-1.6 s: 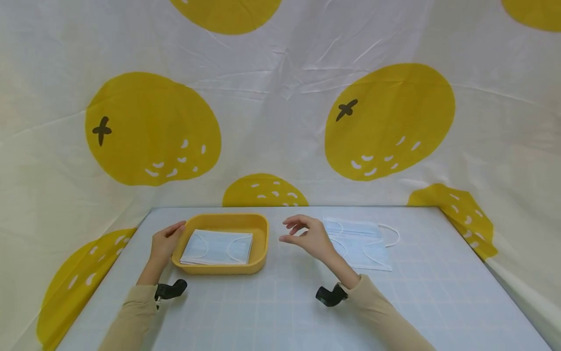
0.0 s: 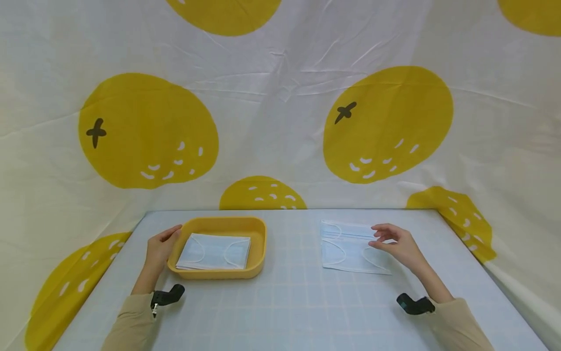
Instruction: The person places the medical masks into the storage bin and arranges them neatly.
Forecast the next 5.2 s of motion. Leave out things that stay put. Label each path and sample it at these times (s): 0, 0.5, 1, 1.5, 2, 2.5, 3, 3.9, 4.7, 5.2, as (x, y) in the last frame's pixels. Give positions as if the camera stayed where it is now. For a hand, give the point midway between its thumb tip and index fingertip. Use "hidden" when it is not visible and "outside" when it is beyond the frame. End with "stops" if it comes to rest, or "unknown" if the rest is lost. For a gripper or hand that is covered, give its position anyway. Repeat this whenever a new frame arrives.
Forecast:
light blue medical mask: (354, 256) (354, 256) (354, 256) (354, 256) (355, 256) (354, 257) (354, 257) (344, 248) (318, 243) (293, 242)
right hand: (373, 236) (382, 241) (385, 245) (379, 249) (379, 249) (381, 248) (381, 246) (372, 236) (349, 229) (324, 229)

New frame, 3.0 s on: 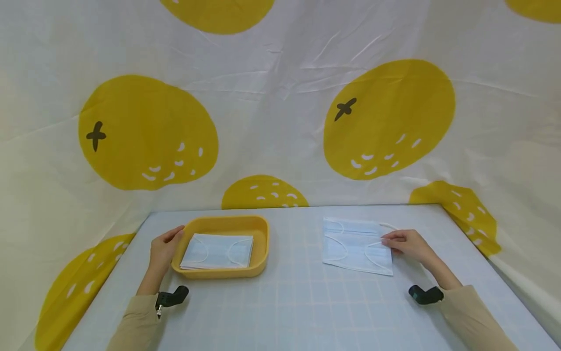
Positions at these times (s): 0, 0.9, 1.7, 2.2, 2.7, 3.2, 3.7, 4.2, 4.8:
light blue medical mask: (357, 254) (347, 245) (321, 241) (296, 241) (270, 246) (247, 243) (231, 243) (221, 246) (216, 247)
right hand: (384, 243) (375, 233) (351, 226) (326, 227) (299, 231) (277, 227) (259, 227) (248, 229) (240, 232)

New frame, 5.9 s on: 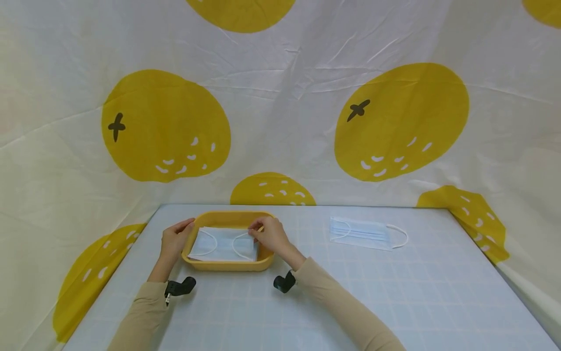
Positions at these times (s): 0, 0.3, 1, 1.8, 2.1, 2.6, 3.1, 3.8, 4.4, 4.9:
right hand: (246, 233) (248, 230) (258, 230) (295, 226) (312, 221) (341, 224) (366, 230) (384, 228) stops

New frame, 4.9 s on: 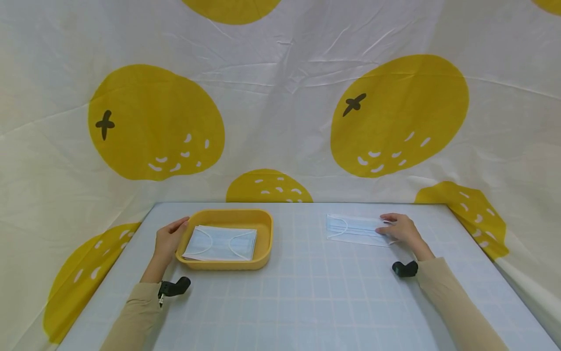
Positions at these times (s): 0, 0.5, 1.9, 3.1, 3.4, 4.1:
light blue medical mask: (358, 230) (357, 230) (357, 235) (346, 227) (343, 221) (317, 207)
right hand: (381, 226) (382, 225) (384, 224) (371, 214) (366, 209) (340, 198)

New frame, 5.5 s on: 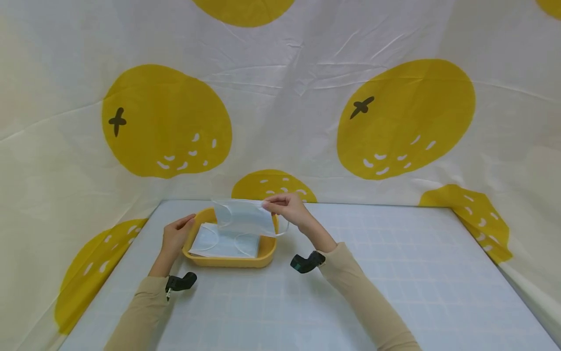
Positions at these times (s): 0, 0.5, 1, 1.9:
light blue medical mask: (245, 217) (227, 228) (229, 235) (225, 238)
right hand: (261, 206) (243, 215) (243, 223) (248, 227)

